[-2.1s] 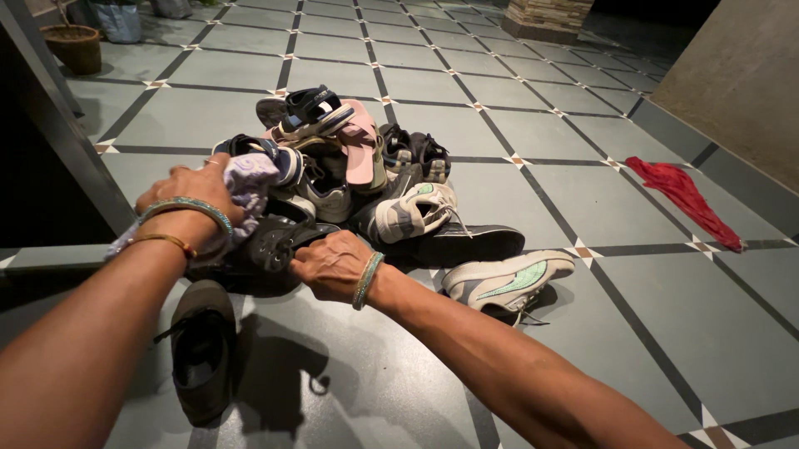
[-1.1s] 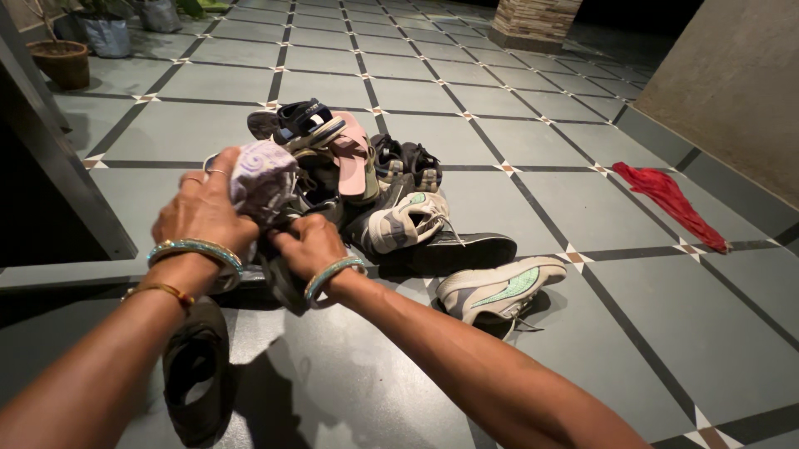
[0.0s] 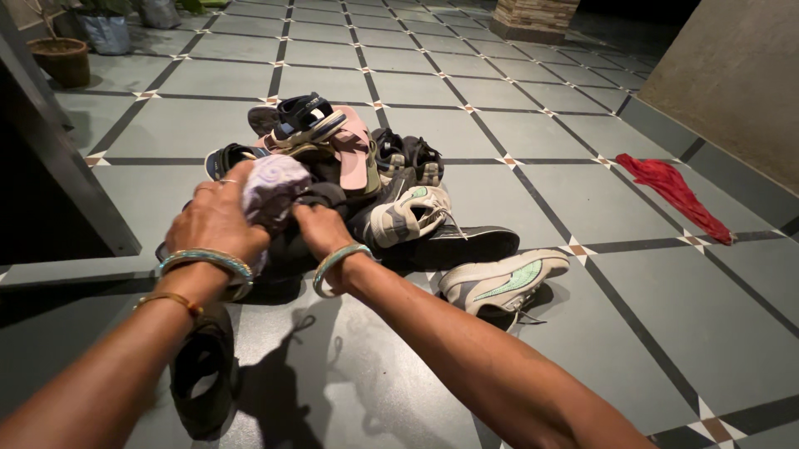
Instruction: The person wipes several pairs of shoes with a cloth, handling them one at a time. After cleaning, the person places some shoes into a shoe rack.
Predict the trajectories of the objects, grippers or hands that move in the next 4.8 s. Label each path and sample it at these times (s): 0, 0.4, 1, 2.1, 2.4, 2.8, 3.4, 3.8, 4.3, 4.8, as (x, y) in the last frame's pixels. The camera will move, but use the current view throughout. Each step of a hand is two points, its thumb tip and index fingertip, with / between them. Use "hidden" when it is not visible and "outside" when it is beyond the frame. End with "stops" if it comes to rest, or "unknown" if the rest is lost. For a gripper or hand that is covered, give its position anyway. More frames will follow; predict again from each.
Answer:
purple and white patterned cloth: (273, 190) (266, 186) (260, 177) (199, 216) (148, 213) (186, 210) (156, 201) (173, 187) (220, 191) (283, 180)
black lace-up shoe: (297, 227) (285, 225) (295, 209) (277, 212) (246, 214) (265, 205) (274, 220) (259, 259) (276, 268) (292, 250)
left hand: (257, 233)/(245, 162) (250, 238)/(241, 160) (248, 227)/(221, 142) (231, 231)/(145, 228) (186, 229)/(112, 233) (217, 223)/(149, 213) (188, 217)/(120, 216) (179, 218)/(138, 182) (187, 236)/(202, 163) (252, 232)/(268, 155)
right hand: (299, 202)/(302, 219) (291, 206)/(307, 195) (307, 190)/(317, 196) (299, 192)/(286, 188) (281, 182)/(247, 189) (296, 170)/(259, 177) (306, 194)/(281, 208) (274, 254)/(276, 257) (272, 268)/(294, 262) (279, 232)/(287, 222)

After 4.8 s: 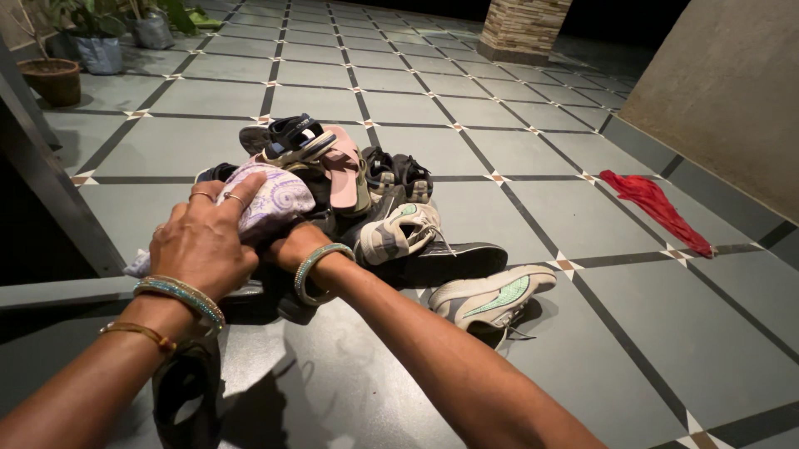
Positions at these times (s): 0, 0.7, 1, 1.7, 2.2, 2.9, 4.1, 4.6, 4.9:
purple and white patterned cloth: (272, 200) (175, 207) (141, 213) (87, 300) (90, 311) (86, 321) (113, 333) (132, 330) (147, 329)
black lace-up shoe: (282, 268) (241, 290) (254, 296) (259, 306) (250, 330) (252, 346) (263, 310) (264, 338) (274, 357)
black lace-up shoe: (187, 389) (187, 389) (187, 389) (187, 389) (187, 389) (187, 389) (236, 349) (239, 391) (259, 417)
left hand: (241, 251)/(257, 176) (166, 254)/(149, 184) (132, 251)/(100, 193) (84, 302)/(34, 301) (91, 311)/(41, 310) (89, 321)/(48, 318) (112, 327)/(76, 320) (133, 333)/(82, 330) (151, 333)/(103, 319)
right hand: (269, 250)/(278, 241) (233, 286)/(255, 281) (251, 287)/(264, 281) (256, 316)/(264, 318) (241, 361)/(249, 360) (203, 383)/(227, 375) (283, 325)/(281, 315) (297, 360)/(294, 349) (306, 387)/(316, 363)

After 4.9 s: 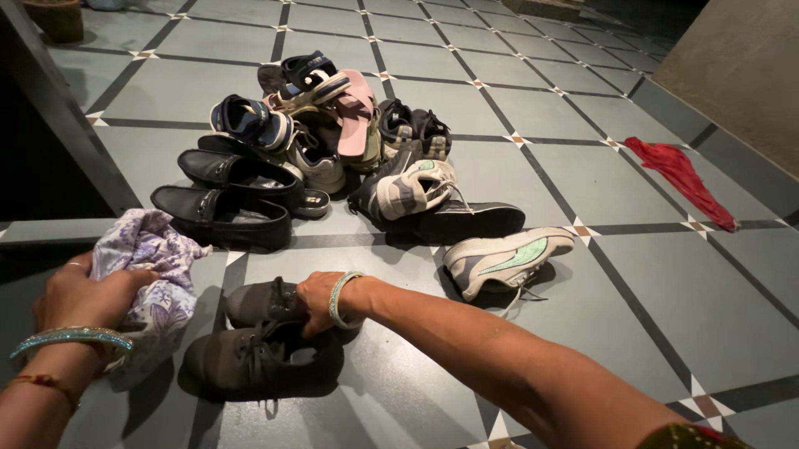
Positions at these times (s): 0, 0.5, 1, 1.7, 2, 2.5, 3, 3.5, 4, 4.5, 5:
purple and white patterned cloth: (147, 274) (146, 277) (148, 281) (152, 281) (155, 278) (186, 251) (225, 243) (264, 222) (305, 207) (314, 234) (317, 255)
black lace-up shoe: (277, 306) (260, 305) (261, 287) (288, 289) (289, 294) (303, 326) stops
black lace-up shoe: (260, 363) (260, 363) (248, 335) (240, 327) (247, 345) (247, 345) (247, 345) (247, 345) (235, 325) (232, 324) (231, 331)
left hand: (152, 277)/(102, 262) (147, 276)/(100, 263) (150, 282)/(106, 270) (154, 287)/(111, 277) (158, 283)/(117, 269) (188, 249)/(159, 230) (190, 210)/(207, 214) (201, 204)/(231, 212) (264, 315)/(245, 336) (273, 314)/(252, 328) (263, 305)/(253, 321)
right hand: (308, 335)/(318, 314) (289, 336)/(282, 309) (282, 301)/(282, 300) (266, 321)/(275, 312) (265, 316)/(284, 305) (217, 233)/(244, 233) (205, 226)/(235, 197) (256, 233)/(263, 200) (297, 220)/(310, 187) (310, 245)/(325, 211) (314, 270)/(328, 232)

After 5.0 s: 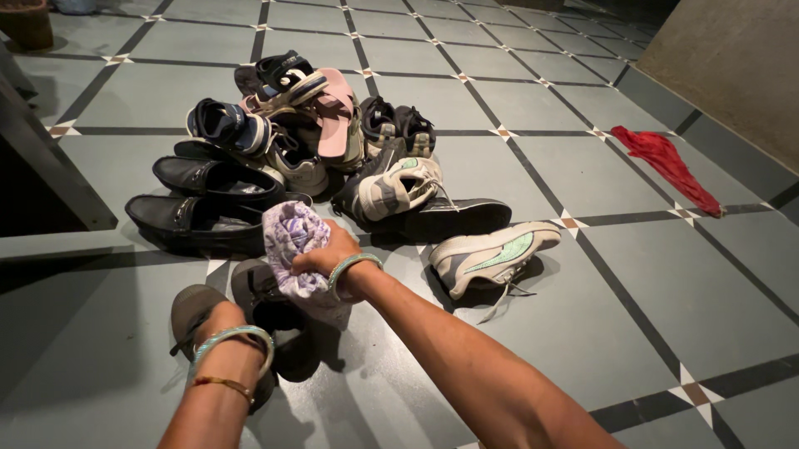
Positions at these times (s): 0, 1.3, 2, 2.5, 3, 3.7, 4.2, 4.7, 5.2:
purple and white patterned cloth: (298, 254) (287, 260) (292, 249) (294, 196) (217, 198) (174, 186) (156, 214) (132, 235) (195, 191)
black lace-up shoe: (277, 319) (269, 333) (269, 338) (217, 289) (194, 286) (202, 284) (208, 299) (218, 309) (207, 297)
black lace-up shoe: (210, 334) (215, 321) (213, 316) (149, 287) (131, 269) (128, 266) (130, 279) (135, 305) (131, 287)
left hand: (246, 307)/(237, 323) (238, 325)/(242, 345) (211, 305)/(228, 325) (138, 296)/(167, 312) (137, 282)/(149, 285) (139, 257)/(179, 248) (168, 269)/(175, 270) (187, 284)/(185, 286) (180, 263)/(188, 273)
right hand: (296, 270)/(310, 231) (280, 273)/(299, 241) (287, 257)/(296, 234) (288, 201)/(297, 187) (227, 227)/(241, 176) (197, 223)/(210, 161) (189, 238)/(168, 152) (178, 259)/(140, 191) (217, 223)/(220, 153)

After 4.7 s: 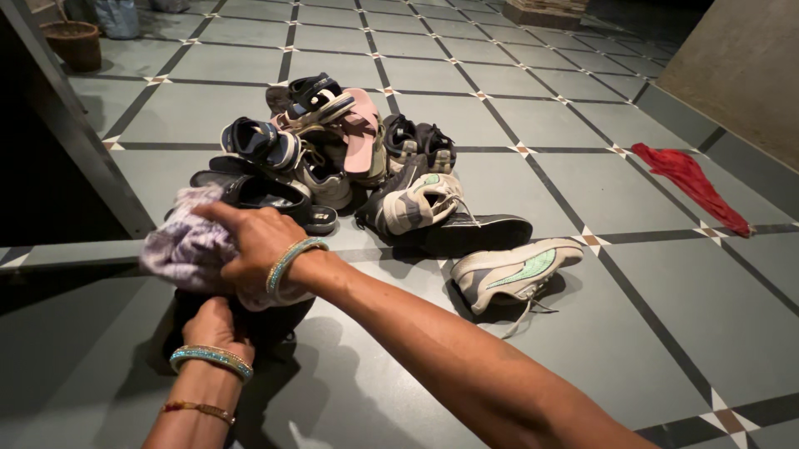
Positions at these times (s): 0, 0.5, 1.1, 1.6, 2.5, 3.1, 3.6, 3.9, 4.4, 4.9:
purple and white patterned cloth: (190, 247) (245, 207) (256, 224) (227, 260) (218, 229) (231, 161) (278, 218) (273, 169) (181, 182) (213, 192)
black lace-up shoe: (268, 319) (269, 307) (255, 314) (212, 299) (256, 300) (268, 270) (217, 227) (240, 242) (251, 273) (228, 270)
black lace-up shoe: (187, 312) (190, 294) (187, 294) (150, 266) (160, 307) (199, 271) (147, 254) (165, 228) (180, 264) (156, 239)
left hand: (228, 293)/(226, 295) (224, 273)/(230, 283) (199, 285)/(207, 295) (157, 275)/(180, 279) (246, 289)/(229, 309) (269, 300)/(247, 302) (221, 274)/(210, 267) (218, 277)/(207, 271) (190, 299)/(194, 296) (183, 297)/(185, 286)
right hand: (228, 270)/(198, 206) (263, 238)/(267, 172) (276, 248)/(280, 188) (248, 291)/(257, 219) (255, 257)/(226, 187) (249, 182)/(251, 114) (281, 222)/(289, 180) (280, 178)/(297, 121) (193, 226)/(181, 143) (239, 212)/(220, 149)

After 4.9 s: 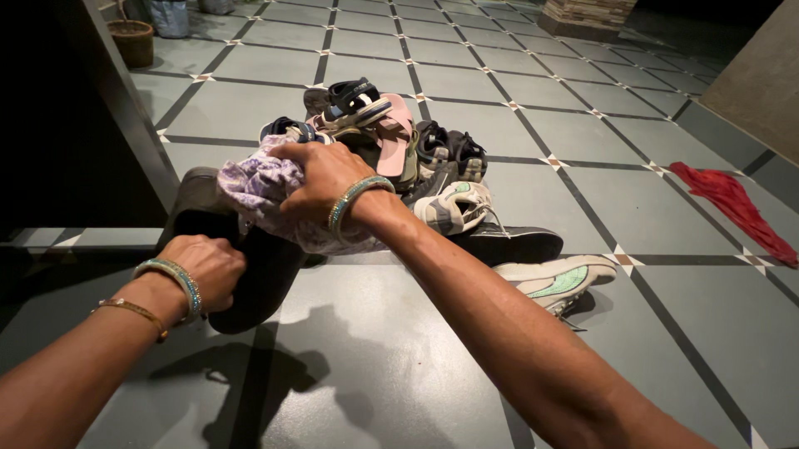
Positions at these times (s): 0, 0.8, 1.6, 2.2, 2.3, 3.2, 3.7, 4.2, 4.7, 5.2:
purple and white patterned cloth: (262, 190) (247, 166) (249, 148) (259, 198) (264, 195) (262, 242) (310, 166) (226, 219) (236, 243) (303, 183)
black lace-up shoe: (265, 264) (265, 265) (271, 254) (229, 250) (235, 257) (219, 208) (271, 274) (233, 287) (199, 229) (245, 242)
black lace-up shoe: (202, 231) (213, 238) (187, 234) (156, 252) (165, 242) (160, 222) (198, 251) (145, 263) (133, 221) (184, 223)
left hand: (222, 287)/(224, 277) (212, 281)/(212, 280) (248, 264)/(231, 256) (219, 232)/(205, 230) (208, 230)/(194, 239) (178, 229)/(191, 241) (220, 245)/(217, 268) (192, 236)/(199, 257) (132, 239)/(151, 245) (179, 242)/(190, 245)
right hand: (285, 210)/(271, 150) (277, 193)/(258, 124) (266, 186)/(268, 107) (281, 225)/(274, 155) (284, 225)/(280, 156) (271, 276)/(295, 206) (311, 184)/(341, 140) (256, 248)/(241, 176) (254, 280)/(255, 203) (308, 191)/(335, 134)

